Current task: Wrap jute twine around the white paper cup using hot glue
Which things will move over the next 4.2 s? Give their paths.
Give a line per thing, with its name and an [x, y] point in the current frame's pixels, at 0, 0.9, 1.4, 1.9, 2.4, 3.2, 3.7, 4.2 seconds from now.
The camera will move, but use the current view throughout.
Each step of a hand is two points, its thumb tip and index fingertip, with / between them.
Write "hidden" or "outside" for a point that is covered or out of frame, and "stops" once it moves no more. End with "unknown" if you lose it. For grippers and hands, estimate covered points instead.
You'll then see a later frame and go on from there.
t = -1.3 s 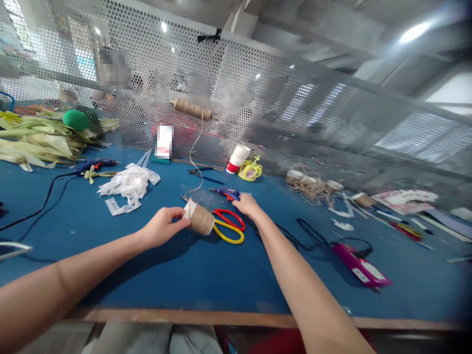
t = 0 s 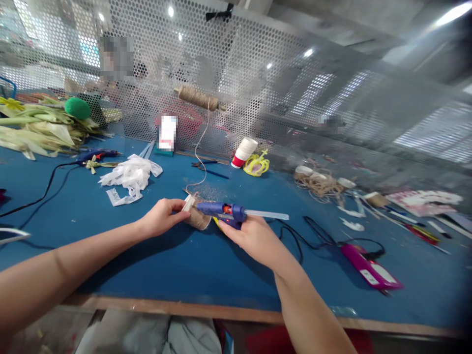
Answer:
blue hot glue gun: [225, 212] [224, 216] [230, 209] [233, 209] [234, 210] [234, 208] [228, 215] [233, 208]
right hand: [222, 221]/[220, 224] [222, 225]/[219, 228] [225, 217]/[222, 221] [225, 219]/[225, 226] [225, 220]/[228, 227] [226, 216]/[234, 228] [222, 225]/[230, 239] [225, 216]/[235, 228]

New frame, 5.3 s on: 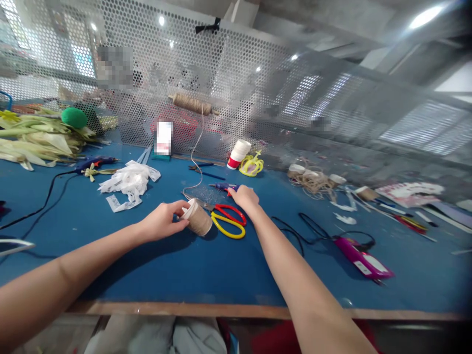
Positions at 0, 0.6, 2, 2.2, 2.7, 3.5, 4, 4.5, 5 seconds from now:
twine-wrapped white paper cup: [198, 218] [200, 220] [205, 218] [204, 215] [203, 215] [203, 218] [208, 206] [196, 212] [190, 217]
jute twine strand: [193, 160] [199, 164] [202, 166] [203, 165] [205, 163] [201, 163] [206, 159] [205, 157] [200, 160]
left hand: [187, 222]/[192, 214] [188, 224]/[195, 216] [193, 221]/[197, 209] [192, 218]/[197, 208] [192, 218]/[196, 207] [192, 221]/[198, 209] [176, 189]/[177, 199] [193, 217]/[189, 204] [190, 212]/[186, 218]
right hand: [227, 188]/[231, 193] [195, 190]/[196, 194] [202, 194]/[202, 202] [206, 191]/[207, 200] [208, 189]/[210, 199] [205, 192]/[211, 204] [215, 183]/[214, 194] [201, 194]/[202, 198] [189, 200]/[193, 203]

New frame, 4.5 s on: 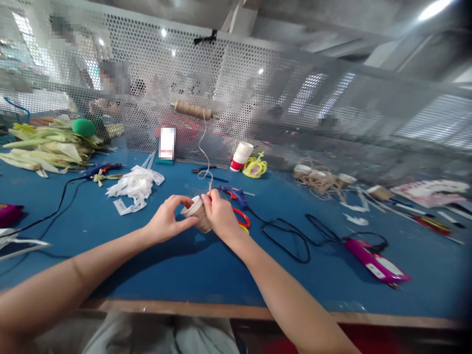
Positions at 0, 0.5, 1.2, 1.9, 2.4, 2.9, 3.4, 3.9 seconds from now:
blue hot glue gun: [235, 195] [235, 195] [234, 194] [232, 196] [222, 207] [221, 212] [225, 209] [228, 206]
jute twine strand: [206, 160] [201, 164] [197, 162] stops
left hand: [195, 219]/[192, 207] [193, 214]/[189, 220] [192, 222]/[190, 226] [190, 217]/[189, 221] [189, 216]/[190, 218] [190, 215]/[192, 217] [190, 216]/[192, 218] [189, 216]/[188, 220]
right hand: [203, 196]/[205, 200] [192, 203]/[196, 206] [238, 198]/[242, 197] [224, 206]/[225, 211] [217, 217]/[225, 229] [218, 221]/[218, 229] [220, 218]/[217, 220] [222, 216]/[229, 225]

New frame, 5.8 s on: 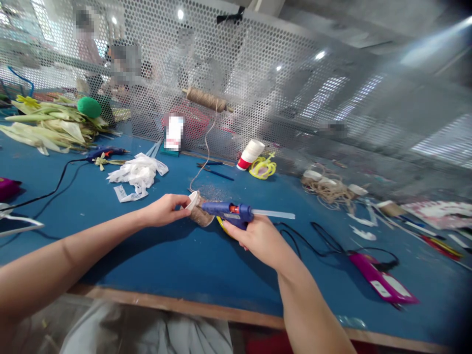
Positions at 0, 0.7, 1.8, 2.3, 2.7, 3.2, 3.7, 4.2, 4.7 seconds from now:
twine-wrapped white paper cup: [200, 210] [202, 212] [202, 212] [204, 214] [205, 215] [208, 221] [208, 222] [205, 226] [207, 212]
blue hot glue gun: [231, 211] [239, 207] [243, 189] [248, 195] stops
jute twine strand: [207, 153] [207, 153] [207, 153] [210, 153] [210, 152] [214, 152] [213, 155] [212, 155] [217, 155]
left hand: [192, 211]/[192, 215] [191, 214]/[192, 215] [191, 214]/[194, 215] [192, 216]/[195, 218] [193, 216]/[197, 216] [195, 222]/[200, 222] [197, 219]/[196, 222] [198, 221]/[195, 225] [196, 209]/[194, 211]
right hand: [226, 221]/[224, 228] [229, 216]/[233, 224] [240, 189]/[243, 199] [206, 182]/[199, 199] [212, 181]/[201, 195] [215, 190]/[211, 192] [210, 195]/[202, 196] [206, 194]/[200, 203] [214, 188]/[217, 193]

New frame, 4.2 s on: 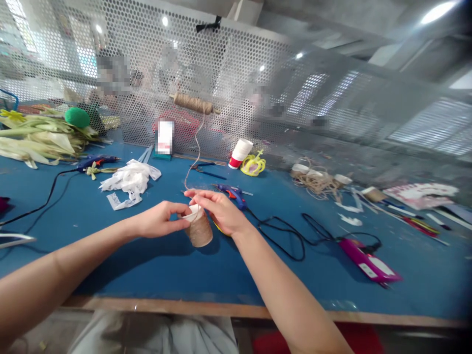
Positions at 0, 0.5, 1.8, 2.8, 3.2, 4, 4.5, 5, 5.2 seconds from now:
twine-wrapped white paper cup: [198, 226] [199, 213] [195, 203] [184, 202] [180, 201] [179, 196] [174, 196] [178, 197] [178, 195]
red and yellow handled scissors: [219, 225] [219, 225] [219, 225] [219, 225] [219, 225] [220, 214] [224, 217] [250, 195] [220, 197]
jute twine strand: [198, 157] [203, 157] [209, 155] [200, 153] [197, 151] [195, 146] stops
left hand: [191, 222]/[189, 226] [188, 210]/[187, 212] [198, 217]/[200, 194] [193, 206]/[196, 193] [190, 201]/[190, 194] [188, 197]/[190, 195] [182, 191]/[182, 191] [189, 202]/[184, 195] [188, 199]/[182, 193]
right hand: [197, 194]/[192, 204] [204, 188]/[208, 193] [210, 184]/[209, 193] [202, 188]/[200, 195] [201, 185]/[195, 192] [230, 212]/[227, 198] [227, 227]/[222, 212] [247, 215]/[235, 191] [211, 215]/[215, 189]

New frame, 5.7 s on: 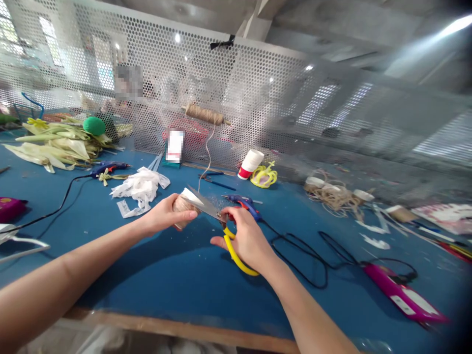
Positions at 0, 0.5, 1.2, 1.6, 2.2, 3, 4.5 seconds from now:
left hand: [199, 213]/[191, 205] [199, 214]/[188, 205] [184, 198]/[195, 209] [194, 209]/[196, 209] [183, 195]/[194, 207] [194, 211]/[193, 208] [185, 202]/[194, 209]

